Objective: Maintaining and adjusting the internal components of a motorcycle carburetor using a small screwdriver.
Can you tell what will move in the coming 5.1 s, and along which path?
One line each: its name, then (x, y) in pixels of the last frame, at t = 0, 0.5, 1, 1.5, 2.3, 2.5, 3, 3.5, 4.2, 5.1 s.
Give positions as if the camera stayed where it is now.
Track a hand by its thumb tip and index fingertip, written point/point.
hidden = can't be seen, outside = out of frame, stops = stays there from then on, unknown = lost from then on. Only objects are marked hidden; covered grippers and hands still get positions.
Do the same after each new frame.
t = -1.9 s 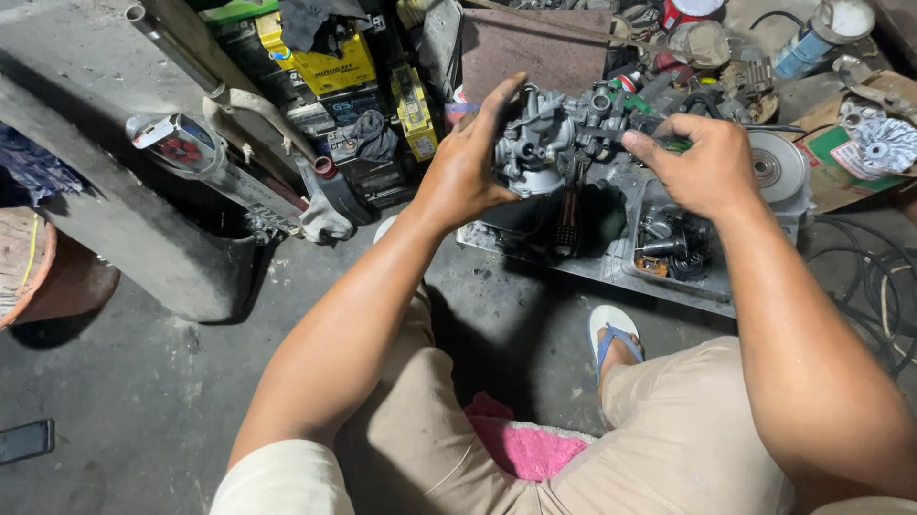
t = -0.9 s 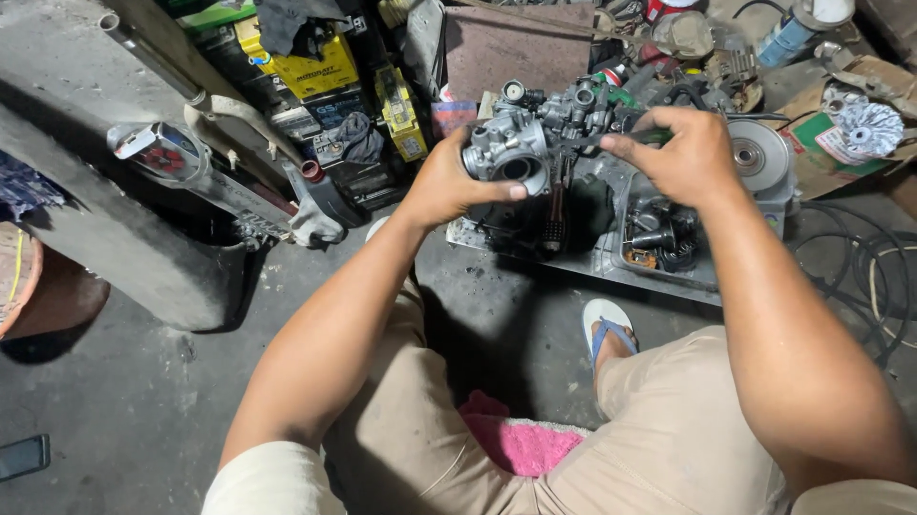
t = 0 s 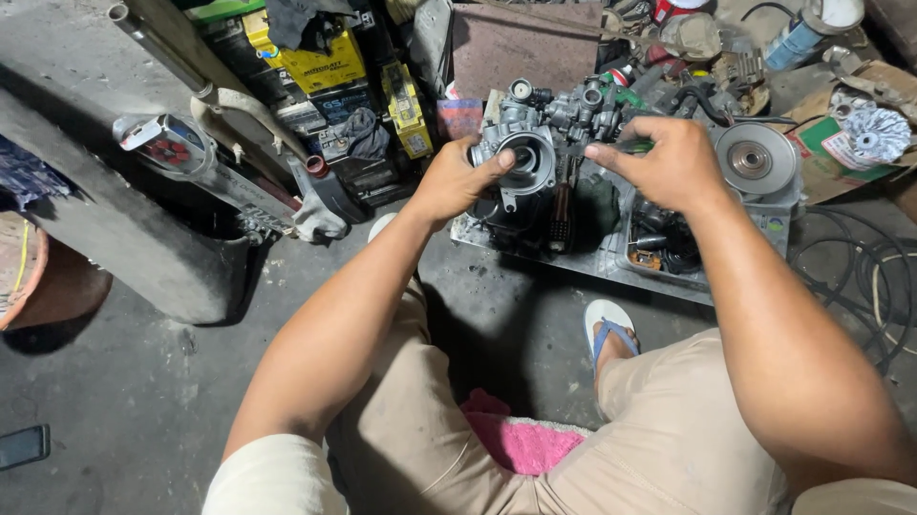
silver metal carburetor body: (516, 157) (516, 159) (501, 146) (502, 143) (495, 129) (499, 125) (501, 130) (502, 127) (490, 126) (489, 118)
dark toothbrush-style cleaning brush: (590, 149) (580, 154) (595, 141) (620, 121) (577, 155) (557, 159) (564, 154) (571, 170) (564, 159) (573, 157)
left hand: (512, 151)/(485, 164) (529, 154)/(502, 176) (494, 129)/(494, 168) (507, 124)/(490, 160) (530, 143)/(460, 126) (533, 147)/(457, 121) (536, 159)/(466, 125) (538, 158)/(465, 121) (529, 154)/(458, 120) (495, 102)/(458, 119)
right hand: (596, 161)/(624, 158) (585, 166)/(608, 158) (597, 150)/(625, 142) (626, 128)/(653, 126) (577, 173)/(585, 158) (560, 166)/(574, 174) (572, 165)/(588, 163) (567, 184)/(581, 164) (570, 175)/(578, 178) (584, 162)/(586, 160)

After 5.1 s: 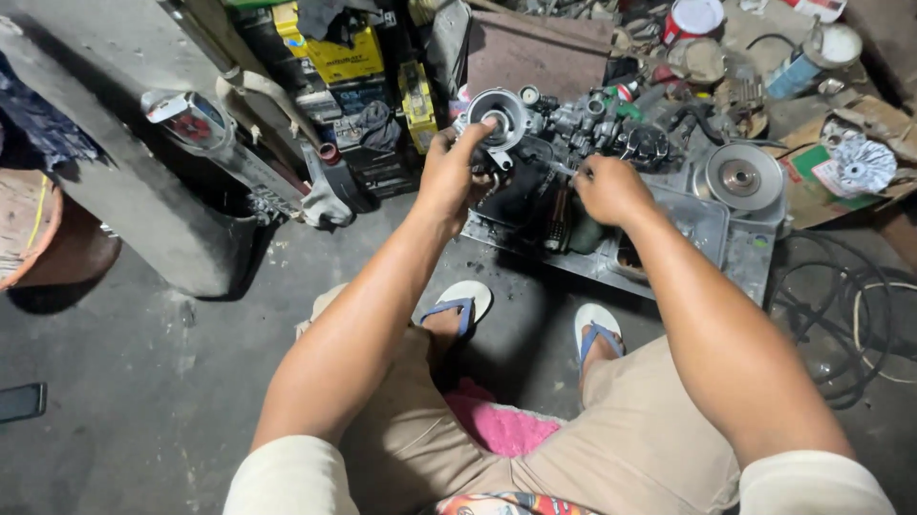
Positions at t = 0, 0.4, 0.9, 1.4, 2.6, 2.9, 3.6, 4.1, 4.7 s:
silver metal carburetor body: (494, 129) (506, 138) (502, 144) (493, 142) (503, 158) (509, 161) (509, 164) (510, 158) (514, 147)
dark toothbrush-style cleaning brush: (570, 172) (571, 184) (569, 190) (583, 155) (575, 150) (570, 156) (575, 151) (578, 153) (630, 122)
left hand: (499, 114)/(466, 127) (507, 130)/(483, 140) (500, 132)/(476, 148) (490, 125)/(480, 147) (505, 154)/(477, 145) (522, 162)/(485, 146) (520, 169)/(482, 143) (524, 170)/(484, 130) (508, 169)/(482, 120)
right hand: (580, 177)/(583, 176) (577, 188)/(576, 188) (574, 199)/(574, 205) (589, 166)/(594, 162) (573, 155)/(593, 167) (569, 161)/(594, 168) (579, 153)/(598, 170) (576, 154)/(594, 149) (635, 114)/(653, 133)

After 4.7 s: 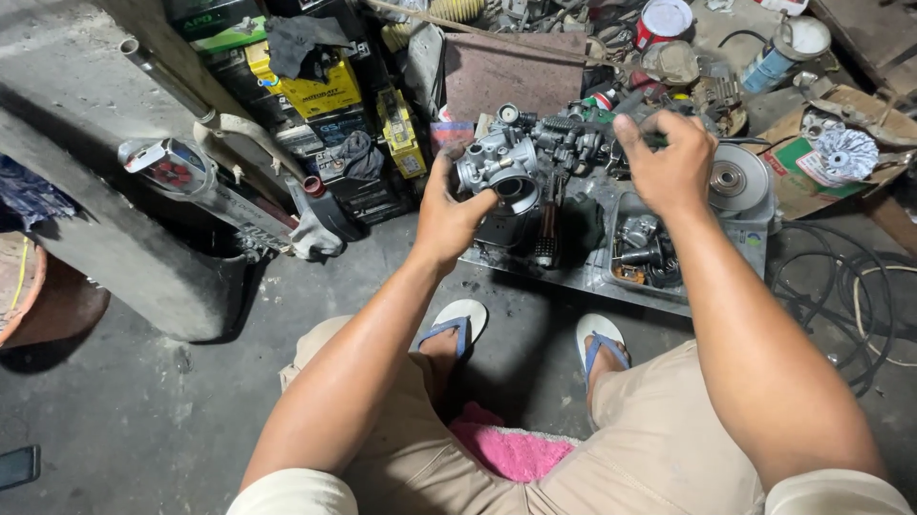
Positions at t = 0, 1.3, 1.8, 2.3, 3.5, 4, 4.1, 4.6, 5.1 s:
silver metal carburetor body: (499, 169) (502, 176) (501, 179) (505, 190) (511, 184) (510, 186) (512, 185) stops
dark toothbrush-style cleaning brush: (613, 130) (572, 144) (565, 151) (552, 161) (562, 153) (563, 157) (562, 155) (576, 147) (571, 153)
left hand: (494, 193)/(463, 143) (512, 193)/(475, 157) (517, 191)/(469, 161) (528, 210)/(480, 168) (526, 220)/(488, 158) (527, 224)/(488, 158) (526, 223)/(492, 158) (526, 223)/(489, 160) (524, 226)/(491, 149)
right hand: (618, 122)/(638, 139) (564, 144)/(618, 139) (557, 151)/(613, 142) (546, 157)/(597, 154) (554, 151)/(613, 146) (555, 155)/(613, 147) (555, 152)/(612, 145) (570, 145)/(628, 144) (562, 150)/(612, 145)

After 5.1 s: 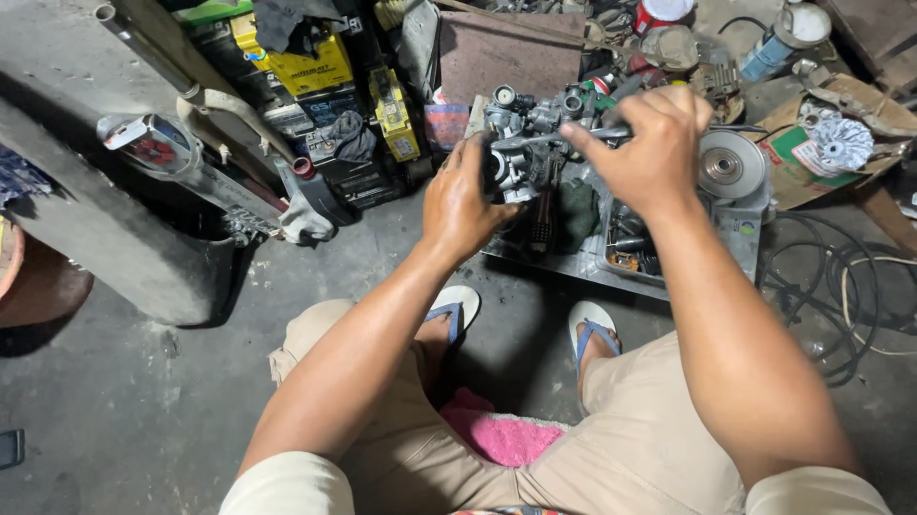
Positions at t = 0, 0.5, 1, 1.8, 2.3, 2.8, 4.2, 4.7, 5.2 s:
dark toothbrush-style cleaning brush: (567, 136) (572, 131) (588, 127) (590, 126) (583, 127) (603, 116) (589, 123) (598, 121) (606, 121)
left hand: (518, 210)/(485, 130) (522, 213)/(482, 114) (518, 214)/(482, 112) (522, 212)/(493, 111) (530, 206)/(499, 127) (522, 203)/(501, 130) (510, 191)/(498, 133) (505, 187)/(493, 130) (498, 179)/(484, 120)
right hand: (559, 132)/(609, 128) (565, 125)/(618, 124) (585, 122)/(621, 114) (591, 120)/(627, 127) (585, 123)/(621, 125) (603, 110)/(635, 118) (592, 121)/(622, 123) (605, 119)/(629, 125) (608, 115)/(633, 123)

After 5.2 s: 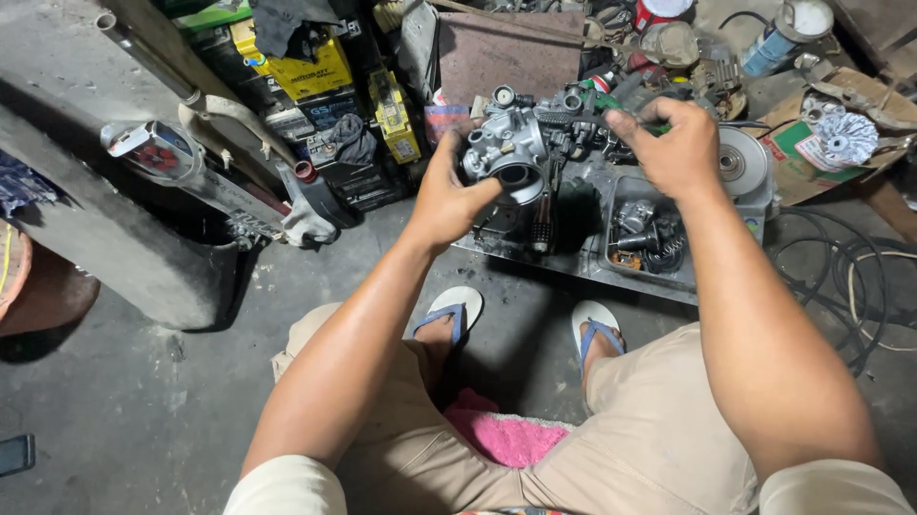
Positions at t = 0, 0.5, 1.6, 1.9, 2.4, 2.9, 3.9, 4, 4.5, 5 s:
silver metal carburetor body: (504, 156) (499, 150) (470, 139) (469, 140) (466, 137) (476, 138) (464, 137) stops
dark toothbrush-style cleaning brush: (608, 120) (607, 124) (596, 128) (587, 121) (585, 123) (596, 117) (567, 186) (566, 190) (565, 184) (573, 127)
left hand: (500, 181)/(486, 121) (491, 174)/(478, 119) (458, 152)/(450, 137) (457, 141)/(469, 148) (448, 136)/(464, 145) (451, 125)/(477, 129) (410, 112)/(465, 147) (417, 115)/(469, 149) (410, 108)/(471, 143) (417, 112)/(485, 145)
right hand: (610, 114)/(635, 123) (606, 119)/(630, 128) (598, 124)/(619, 141) (589, 117)/(608, 127) (584, 117)/(608, 123) (597, 116)/(627, 114) (572, 195)/(569, 183) (570, 197)/(567, 188) (569, 185)/(577, 185) (576, 132)/(600, 130)

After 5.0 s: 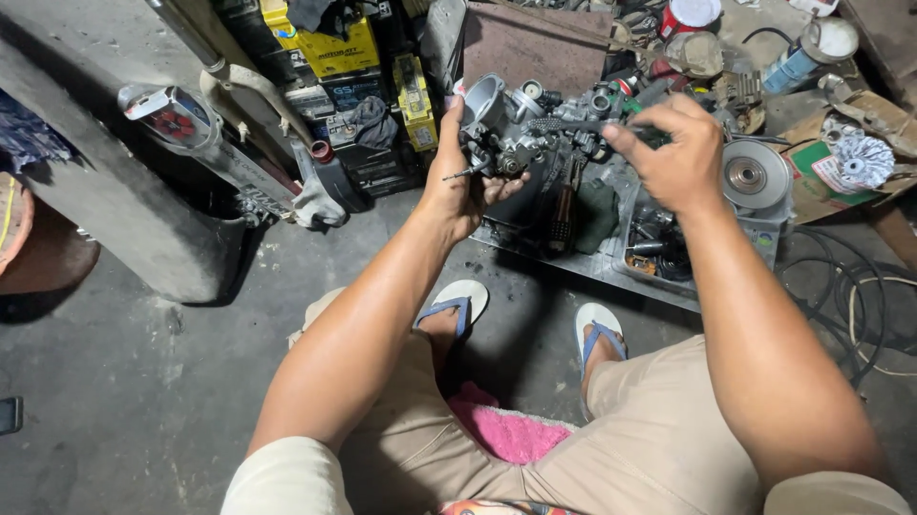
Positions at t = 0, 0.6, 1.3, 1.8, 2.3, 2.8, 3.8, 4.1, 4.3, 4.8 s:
silver metal carburetor body: (499, 127) (505, 130) (504, 128) (503, 129) (503, 128) (494, 122) (498, 123) (501, 124) (505, 125) (517, 128)
dark toothbrush-style cleaning brush: (605, 127) (619, 127) (610, 129) (585, 137) (594, 133) (585, 125) (584, 127) (595, 131) (599, 133) (613, 140)
left hand: (456, 98)/(516, 138) (466, 98)/(517, 136) (464, 96)/(511, 130) (469, 101)/(518, 131) (462, 101)/(513, 134) (454, 98)/(497, 120) (463, 96)/(504, 128) (460, 95)/(514, 120) (468, 98)/(518, 118) (481, 88)/(526, 128)
right hand: (609, 132)/(632, 132) (624, 126)/(643, 125) (614, 134)/(643, 128) (591, 145)/(622, 124) (599, 139)/(633, 126) (589, 130)/(622, 133) (593, 136)/(619, 130) (605, 138)/(632, 123) (611, 140)/(636, 121) (618, 145)/(642, 145)

